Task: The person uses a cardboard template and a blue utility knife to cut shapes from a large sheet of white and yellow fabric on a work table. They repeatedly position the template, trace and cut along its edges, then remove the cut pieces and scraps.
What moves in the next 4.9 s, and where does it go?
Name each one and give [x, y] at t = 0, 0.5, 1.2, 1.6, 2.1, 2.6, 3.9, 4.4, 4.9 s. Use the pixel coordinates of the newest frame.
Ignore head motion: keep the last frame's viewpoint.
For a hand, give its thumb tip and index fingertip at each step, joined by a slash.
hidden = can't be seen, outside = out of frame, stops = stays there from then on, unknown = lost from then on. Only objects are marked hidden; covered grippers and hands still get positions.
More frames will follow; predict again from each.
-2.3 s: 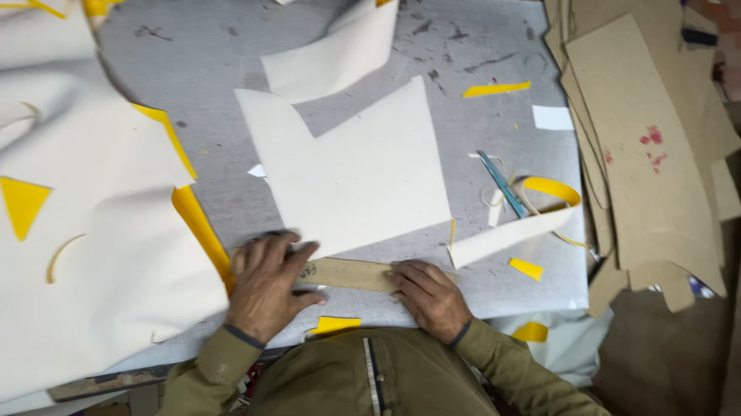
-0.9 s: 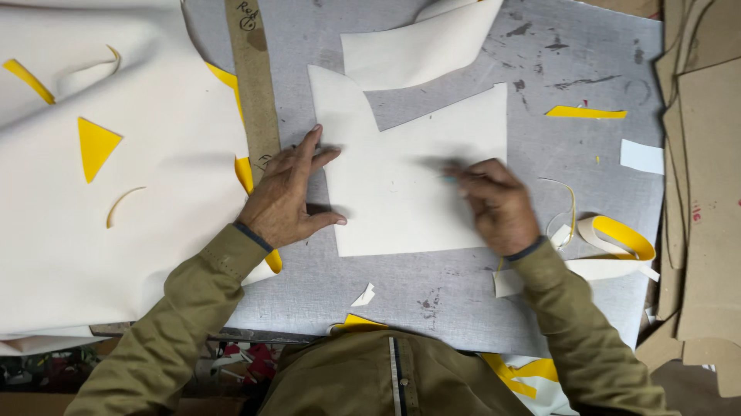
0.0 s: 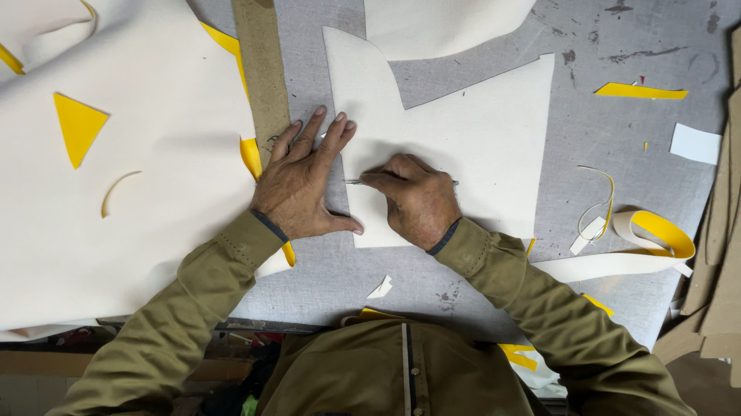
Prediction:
blue utility knife: [394, 181] [392, 179] [567, 166] [551, 203] [513, 186] [572, 273] [537, 143] [542, 138] [374, 105]
white and yellow fabric panel: [446, 156] [436, 149] [446, 148] [466, 98] stops
rectangular white and yellow fabric piece: hidden hidden [496, 184] [496, 184] [496, 184] [496, 191] [449, 113] [448, 107] [431, 99]
left hand: [358, 240]/[343, 122] [357, 242]/[348, 123] [360, 237]/[346, 116] [432, 212]/[432, 168] [497, 199]/[505, 168] [464, 208]/[470, 158] [349, 140]/[343, 129] [350, 136]/[344, 126] [379, 149]/[369, 130]
right hand: [386, 188]/[363, 179] [383, 187]/[362, 176] [564, 176]/[539, 159] [548, 216]/[556, 184] [511, 196]/[518, 168] [560, 280]/[541, 253] [500, 140]/[505, 134] [502, 137]/[513, 131] [383, 114]/[364, 104]

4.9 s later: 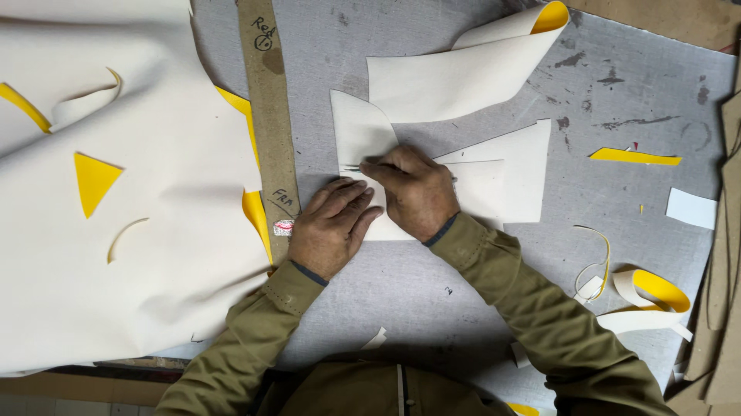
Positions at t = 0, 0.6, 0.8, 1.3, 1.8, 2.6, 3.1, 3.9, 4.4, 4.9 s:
blue utility knife: [376, 170] [499, 167] [585, 164] [523, 169] [521, 268] [565, 332] [637, 302] [713, 198] [649, 167] [678, 166]
white and yellow fabric panel: [475, 155] [475, 155] [475, 155] hidden hidden [477, 337] [530, 309] [585, 269] [554, 256] hidden
rectangular white and yellow fabric piece: [428, 201] [435, 202] [444, 196] [443, 187] [460, 197] [489, 301] [553, 284] [548, 282] [535, 215] outside
curved white and yellow fabric offcut: hidden [370, 127] [370, 127] [370, 127] [370, 127] [427, 207] [338, 199] [346, 186] stops
thin triangular white fabric offcut: hidden hidden [535, 145] [582, 147] stops
left hand: [379, 212]/[370, 193] [384, 213]/[375, 184] [386, 211]/[377, 182] [480, 202]/[495, 164] [480, 201]/[477, 154] [411, 270]/[420, 263] [399, 289]/[388, 237] [519, 287]/[529, 277] [530, 202]/[527, 159] outside
right hand: [385, 177]/[367, 168] [509, 167]/[493, 164] [596, 172]/[580, 162] [521, 182]/[529, 155] [523, 280]/[524, 256] [530, 325]/[548, 302] [594, 303]/[633, 286] [689, 198]/[668, 188] [635, 172]/[650, 180] [659, 173]/[662, 187]

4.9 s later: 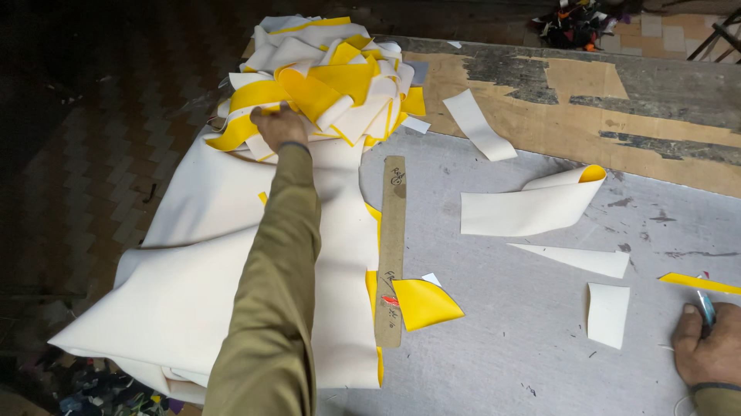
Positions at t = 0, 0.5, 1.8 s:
blue utility knife: [705, 306] [586, 392] outside
curved white and yellow fabric offcut: [424, 303] [420, 293] outside
long curled white and yellow fabric strip: [740, 393] [740, 393] outside
left hand: [287, 89]/[261, 93] [417, 323]/[422, 271] outside
right hand: [690, 311]/[703, 327] [573, 405]/[571, 386] outside

